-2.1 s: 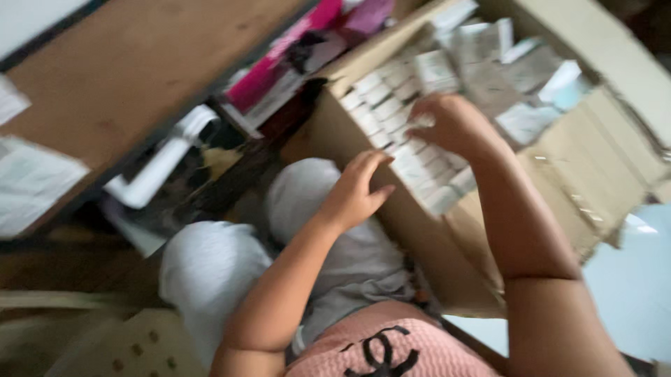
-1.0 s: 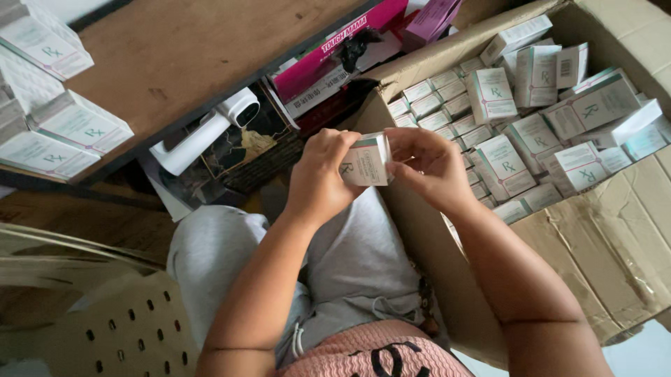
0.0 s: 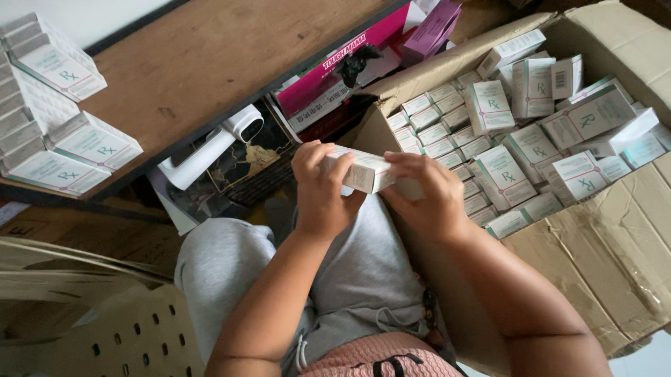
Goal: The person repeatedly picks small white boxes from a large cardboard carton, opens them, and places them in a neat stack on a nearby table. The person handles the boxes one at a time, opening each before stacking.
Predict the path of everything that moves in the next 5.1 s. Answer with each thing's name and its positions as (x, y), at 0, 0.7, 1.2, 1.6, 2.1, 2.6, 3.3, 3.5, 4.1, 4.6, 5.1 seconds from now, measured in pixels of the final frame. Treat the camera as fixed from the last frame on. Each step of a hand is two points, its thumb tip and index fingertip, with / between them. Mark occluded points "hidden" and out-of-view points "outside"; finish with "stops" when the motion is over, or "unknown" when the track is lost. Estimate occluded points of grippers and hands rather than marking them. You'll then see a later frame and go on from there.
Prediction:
small white Rx medicine box: (359, 170) (365, 179) (363, 180) (363, 179) (331, 143) (130, 129) (123, 141) (121, 134) stops
small white Rx medicine box: (489, 107) (489, 107) (489, 107) (489, 107) (489, 107) (489, 107) (489, 107) (489, 107) (489, 107) (510, 83) (393, 131)
small white Rx medicine box: (96, 142) (96, 142) (96, 142) (96, 142) (96, 142) (96, 142) (96, 142) (80, 108) stops
left hand: (367, 182)/(349, 156) (368, 178)/(343, 164) (381, 186)/(341, 171) (373, 186)/(342, 173) (335, 164)/(305, 125) (219, 202)/(186, 185) (187, 220)/(151, 208) (187, 219)/(155, 207) (287, 172)/(272, 158) (351, 167)/(340, 147) (404, 162)/(350, 121)
right hand: (385, 186)/(396, 168) (380, 196)/(402, 200) (372, 208)/(400, 193) (372, 213)/(391, 182) (356, 150)/(354, 125) (150, 119)/(136, 110) (118, 163)/(96, 116) (122, 158)/(103, 110) (326, 152)/(316, 135) (487, 107)/(536, 76) (394, 187)/(405, 159)

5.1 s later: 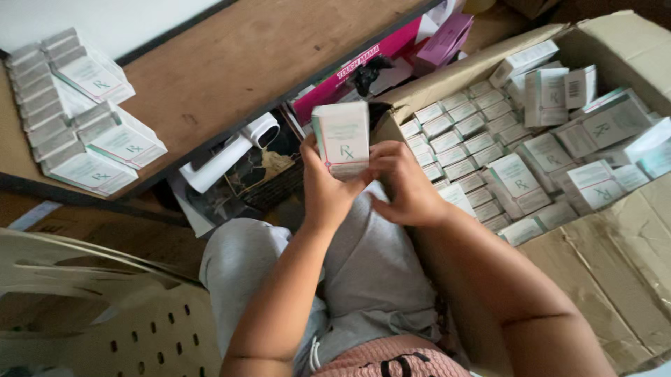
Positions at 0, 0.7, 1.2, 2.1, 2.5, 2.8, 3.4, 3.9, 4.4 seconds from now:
small white Rx medicine box: (128, 140) (128, 140) (128, 140) (128, 140) (128, 140) (128, 140) (128, 140) (86, 91) (79, 83)
small white Rx medicine box: (342, 136) (370, 165) (372, 175) (350, 153) (194, 159) (43, 187) (70, 154) (65, 127) (65, 116)
small white Rx medicine box: (94, 115) (94, 115) (94, 115) (94, 115) (94, 115) (94, 115) (94, 115) (63, 79) (59, 71)
left hand: (378, 168)/(327, 129) (355, 195)/(354, 145) (358, 202)/(361, 150) (351, 181)/(335, 133) (256, 191)/(194, 147) (188, 223)/(119, 192) (184, 228)/(131, 203) (182, 232)/(128, 205) (181, 235)/(129, 204)
right hand: (371, 192)/(377, 164) (400, 164)/(395, 147) (407, 173)/(400, 135) (372, 173)/(372, 139) (272, 141)/(250, 129) (142, 163)/(120, 161) (139, 155)/(125, 116) (120, 128)/(110, 88) (119, 124)/(97, 82)

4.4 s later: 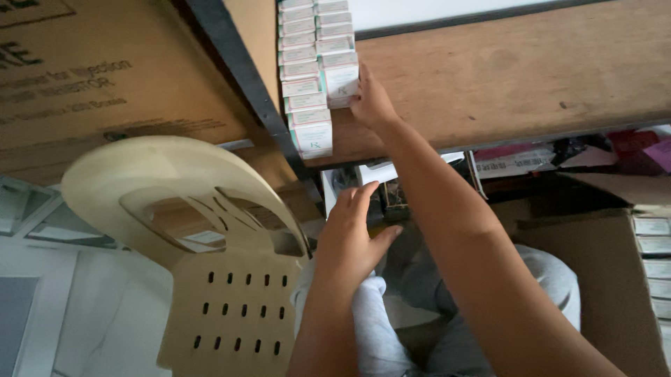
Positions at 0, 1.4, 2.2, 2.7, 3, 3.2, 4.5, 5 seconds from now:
small white Rx medicine box: hidden outside (662, 271) outside (646, 274) (649, 272) (649, 264) (641, 262)
left hand: (397, 231)/(374, 183) (662, 355)/outside (641, 297)/outside (633, 286)/outside (640, 297)/(664, 241) (626, 276)/(662, 241) (629, 272)/(640, 229) (630, 273)/(625, 228)
right hand: (347, 93)/(354, 52) outside (669, 289)/outside outside outside outside outside outside

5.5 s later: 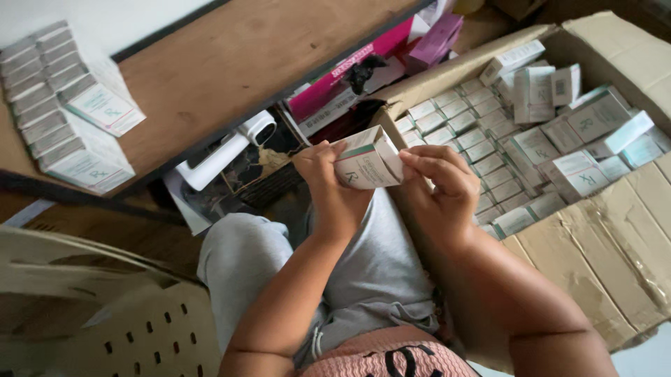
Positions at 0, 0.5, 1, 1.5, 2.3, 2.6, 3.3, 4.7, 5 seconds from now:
small white Rx medicine box: (368, 160) (225, 153) (100, 128) (111, 116) stops
small white Rx medicine box: (580, 175) hidden hidden hidden (567, 149) (524, 128) (400, 149) (392, 163) (382, 169)
left hand: (378, 166)/(340, 145) (260, 170)/(180, 160) (162, 229)/(107, 226) (172, 226)/(127, 221) (466, 199)/(469, 184) (474, 201)/(472, 140) (376, 176)/(371, 141) (399, 186)/(365, 143) (379, 175)/(368, 167)
right hand: (408, 165)/(405, 155) (243, 158)/(232, 143) (117, 117)/(98, 116) (159, 81)/(151, 81) (536, 173)/(556, 132) (498, 152)/(530, 109) (428, 161)/(434, 140) (394, 179)/(412, 151) (395, 191)/(408, 165)

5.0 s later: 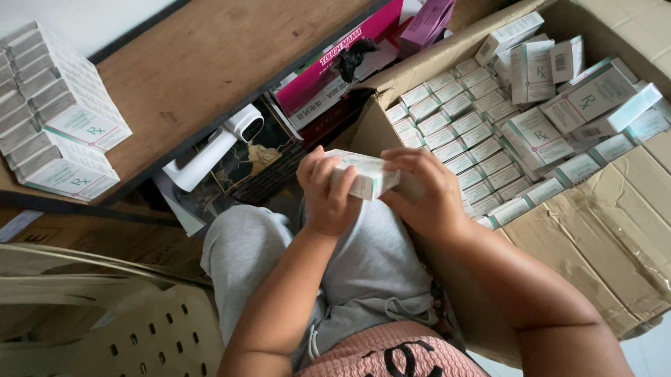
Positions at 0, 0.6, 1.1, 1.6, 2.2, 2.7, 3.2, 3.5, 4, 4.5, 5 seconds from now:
small white Rx medicine box: (362, 174) (364, 175) (375, 179) (369, 177) (365, 175) (296, 161) (62, 159) (69, 140) (100, 141) stops
small white Rx medicine box: (587, 98) (587, 98) (587, 98) (587, 98) (587, 98) (587, 98) (587, 98) (587, 98) (587, 98) (587, 98) (533, 116)
left hand: (365, 175)/(350, 169) (364, 176)/(353, 150) (374, 193)/(367, 151) (371, 190)/(361, 148) (374, 178)/(357, 150) (319, 178)/(265, 146) (114, 235)/(73, 230) (120, 256)/(88, 243) (145, 243)/(114, 227) (418, 193)/(416, 169) (504, 166)/(491, 128)
right hand: (381, 193)/(391, 166) (388, 191)/(391, 168) (409, 182)/(414, 159) (399, 181)/(392, 166) (383, 187)/(387, 177) (312, 168)/(303, 158) (88, 149)/(62, 148) (107, 150)/(84, 119) (114, 182)/(122, 151) (440, 139)/(439, 129) (545, 112)/(582, 82)

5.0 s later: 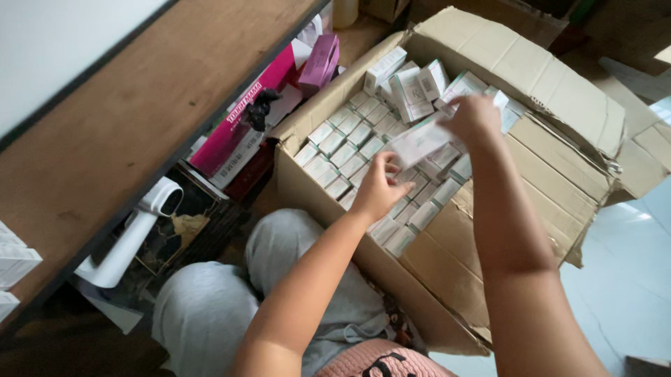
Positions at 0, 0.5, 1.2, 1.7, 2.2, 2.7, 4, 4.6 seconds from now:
small white Rx medicine box: (421, 140) (353, 167) (248, 245) (243, 273) (236, 234) (244, 242) (240, 219) (209, 236)
left hand: (413, 186)/(394, 156) (364, 193)/(345, 141) (279, 225)/(267, 192) (268, 257)/(294, 220) (292, 217)/(244, 186) (281, 220)/(258, 194) (258, 213)/(231, 188) (268, 213)/(220, 191)
right hand: (433, 133)/(453, 103) (356, 168)/(358, 136) (293, 217)/(277, 194) (299, 218)/(284, 186) (285, 199)/(278, 166) (301, 207)/(290, 178) (297, 181)/(291, 162) (286, 202)/(272, 178)

